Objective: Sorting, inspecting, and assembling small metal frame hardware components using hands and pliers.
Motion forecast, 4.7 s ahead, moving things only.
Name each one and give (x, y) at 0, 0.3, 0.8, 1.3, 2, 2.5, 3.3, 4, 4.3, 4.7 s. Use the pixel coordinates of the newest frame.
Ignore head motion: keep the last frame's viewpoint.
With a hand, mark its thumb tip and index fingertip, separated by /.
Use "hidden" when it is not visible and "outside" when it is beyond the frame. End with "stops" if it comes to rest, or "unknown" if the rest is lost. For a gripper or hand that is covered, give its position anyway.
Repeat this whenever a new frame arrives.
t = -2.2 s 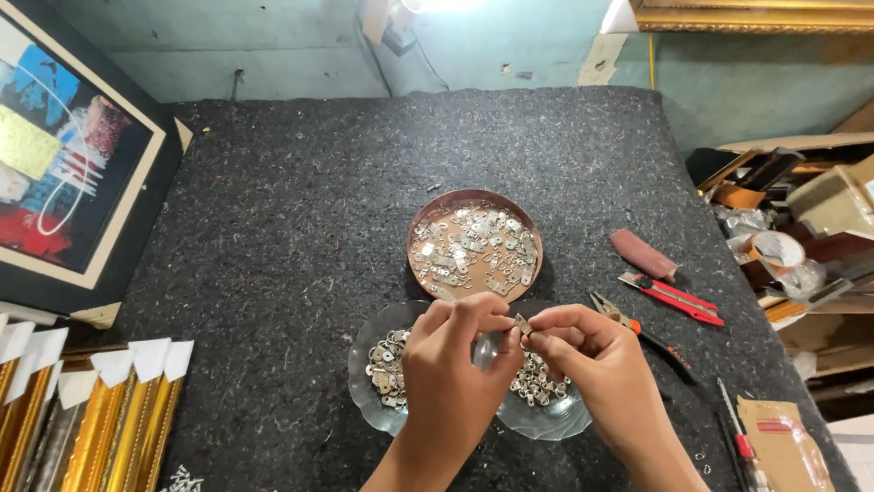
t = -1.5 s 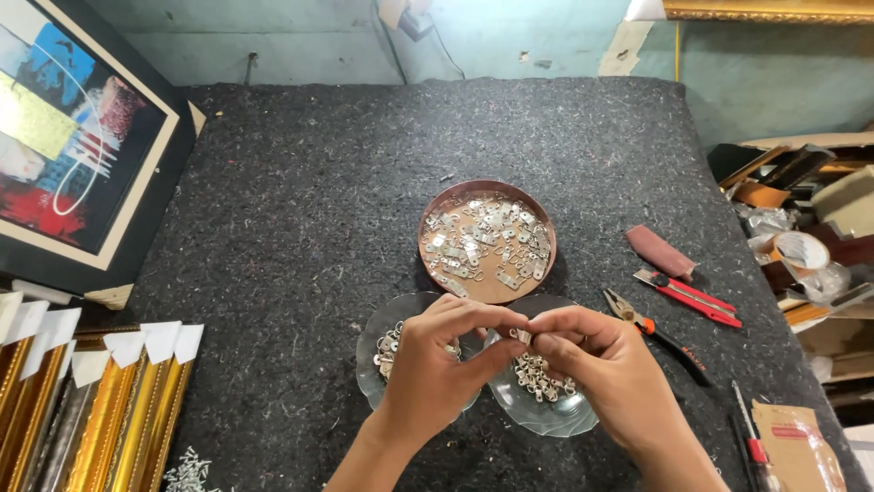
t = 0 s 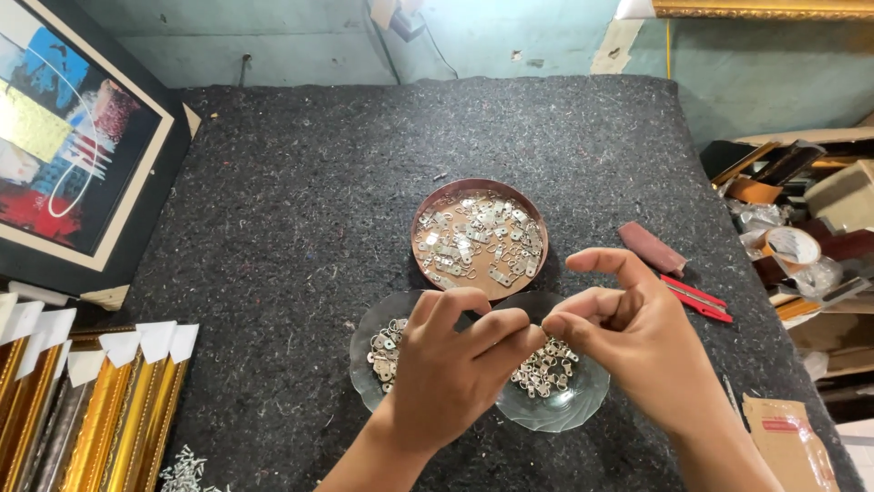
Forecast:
small silver hanger plate: (538, 329) (550, 314) (554, 315) (552, 329) (552, 319) (553, 320) (541, 318) (535, 323) (536, 318) (553, 368)
left hand: (542, 337)/(533, 335) (551, 317)/(545, 316) (552, 331)/(550, 309) (557, 336)/(548, 343) (559, 332)/(555, 341) (555, 330)/(555, 339) (544, 327)/(536, 348) (534, 331)/(533, 341) (534, 321)/(539, 332) (552, 375)/(547, 395)
right hand: (554, 320)/(569, 271) (561, 300)/(579, 259) (571, 307)/(588, 262) (564, 321)/(605, 298) (558, 335)/(598, 290) (591, 328)/(598, 289) (555, 321)/(547, 311) (547, 332)/(541, 323) (547, 332)/(541, 317) (560, 358)/(555, 384)

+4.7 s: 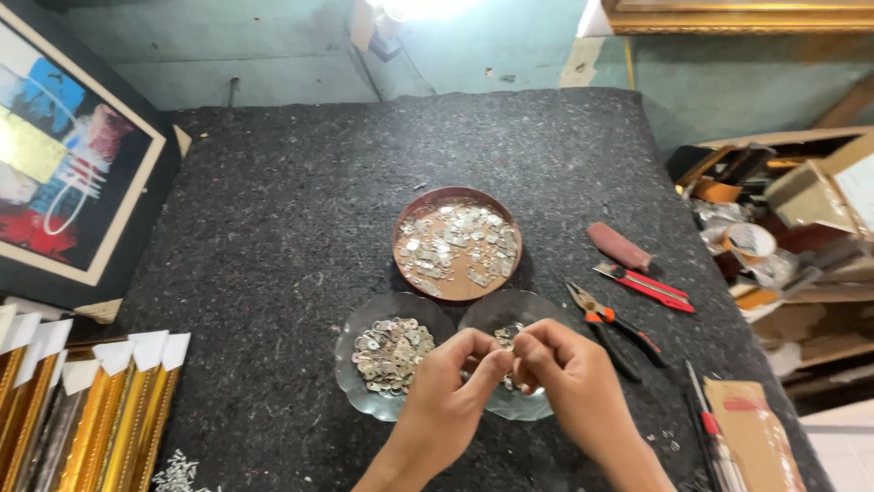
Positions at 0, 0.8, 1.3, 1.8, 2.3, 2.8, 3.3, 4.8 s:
orange and black pliers: (605, 320) (627, 304) outside outside outside (662, 480) (591, 294) (591, 283)
small silver hanger plate: (513, 347) (429, 369) (347, 402) outside outside (559, 382) (597, 457) hidden
left hand: (509, 352)/(507, 371) (418, 377)/(432, 363) (343, 398)/(333, 392) outside (428, 479)/outside (553, 389)/(558, 387) (589, 460)/(592, 459) (401, 329)/(417, 325)
right hand: (521, 339)/(518, 364) (635, 305)/(635, 332) outside outside outside outside (600, 338)/(601, 298) (511, 269)/(506, 257)

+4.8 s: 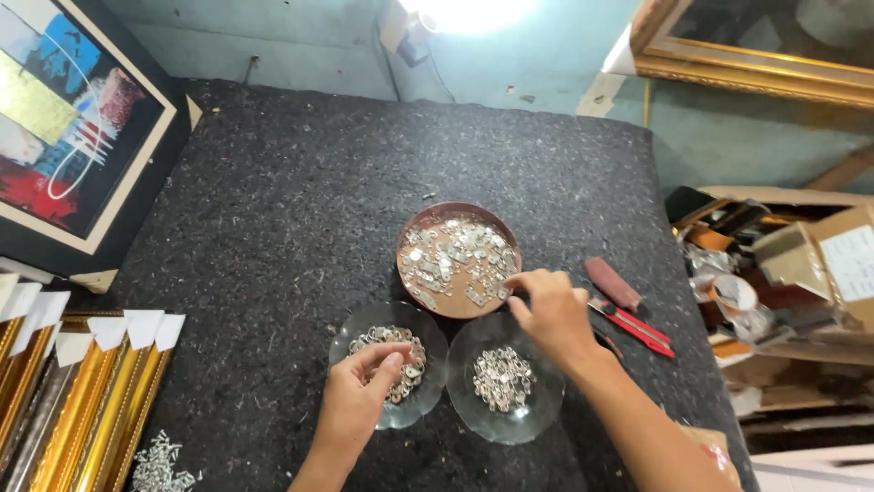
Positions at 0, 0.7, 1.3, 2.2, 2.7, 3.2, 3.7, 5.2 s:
small silver hanger plate: hidden hidden (464, 243) (477, 258) (514, 301) (550, 393) (573, 485) outside
small metal D-ring: hidden hidden hidden hidden (502, 302) (542, 397) outside hidden
left hand: (400, 353)/(415, 350) (410, 291)/(421, 292) (431, 263)/(434, 270) (447, 286)/(440, 283) (498, 308)/(498, 299) (544, 400)/(539, 384) outside outside
right hand: (509, 301)/(506, 288) (449, 255)/(449, 255) (476, 245)/(464, 237) (482, 262)/(478, 255) (525, 304)/(520, 299) (565, 390)/(561, 382) (590, 473)/(579, 461) outside

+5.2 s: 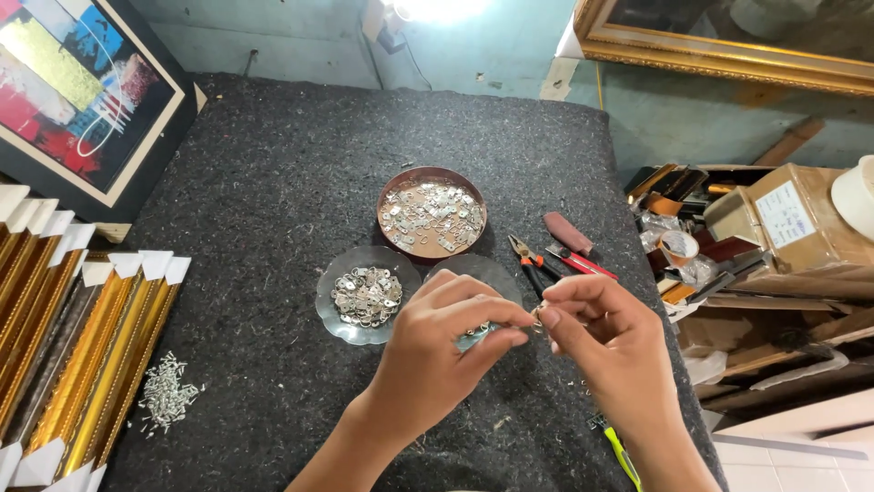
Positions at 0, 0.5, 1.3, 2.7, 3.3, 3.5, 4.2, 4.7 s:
small silver hanger plate: (538, 317) (529, 318) (530, 320) (507, 306) (510, 305) (511, 308) (506, 300) (500, 304)
left hand: (527, 331)/(526, 326) (525, 322)/(516, 331) (528, 327)/(517, 346) (496, 312)/(502, 322) (501, 318)/(466, 311) (502, 315)/(472, 310) (503, 309)/(507, 315) (497, 321)/(500, 326)
right hand: (543, 310)/(546, 303) (538, 321)/(530, 306) (540, 327)/(539, 309) (517, 306)/(513, 318) (521, 314)/(509, 312) (524, 312)/(514, 315) (519, 302)/(509, 298) (513, 302)/(501, 302)

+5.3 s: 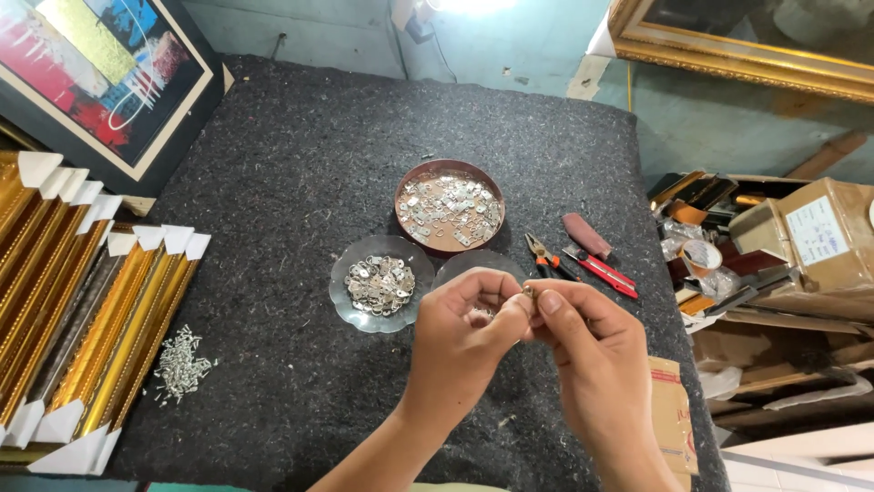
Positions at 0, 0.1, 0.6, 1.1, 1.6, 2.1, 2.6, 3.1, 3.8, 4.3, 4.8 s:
orange and black pliers: (549, 262) (549, 262) (549, 262) (549, 262) (549, 262) (549, 262) (549, 262) (555, 260) (525, 292) (473, 354) (502, 366)
small silver hanger plate: (530, 292) (530, 293) (525, 299) (517, 298) (525, 299) (554, 300) (541, 292) (478, 288) (419, 259) (426, 265) (449, 277)
left hand: (524, 304)/(525, 313) (524, 302)/(523, 307) (519, 299)/(523, 299) (511, 304)/(518, 291) (512, 303)/(522, 307) (551, 297)/(542, 301) (538, 291)/(537, 297) (479, 290)/(482, 301) (405, 255)/(414, 259) (414, 254)/(427, 258) (440, 274)/(447, 273)
right hand: (547, 299)/(526, 288) (550, 300)/(527, 290) (534, 287)/(515, 317) (530, 289)/(513, 315) (541, 293)/(526, 299) (557, 302)/(553, 302) (545, 319)/(541, 280) (560, 273)/(571, 266) (548, 318)/(526, 325) (493, 371)/(442, 374) (531, 386)/(516, 422)

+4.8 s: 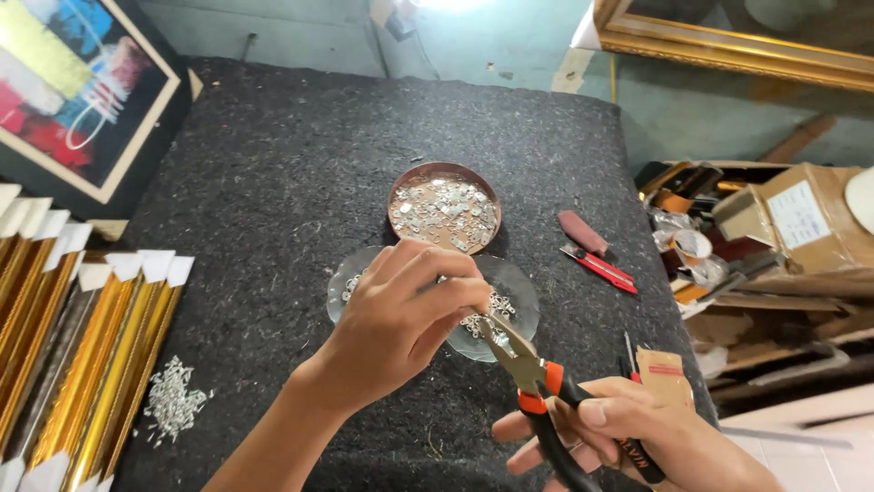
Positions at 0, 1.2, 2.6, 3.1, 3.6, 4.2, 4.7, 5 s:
orange and black pliers: (545, 394) (567, 391) (584, 388) (580, 310) (561, 286) (565, 283) (557, 279) (551, 282)
small silver hanger plate: (488, 307) (506, 336) hidden hidden hidden hidden hidden hidden
left hand: (478, 305)/(484, 302) (487, 326)/(504, 329) (491, 323)/(497, 325) unknown
right hand: (580, 416)/(563, 452) (593, 396)/(624, 413) (587, 396)/(557, 395) (575, 325)/(587, 328) (566, 308)/(578, 298) (567, 304)/(580, 294) (559, 302)/(575, 292) (547, 292)/(560, 294)

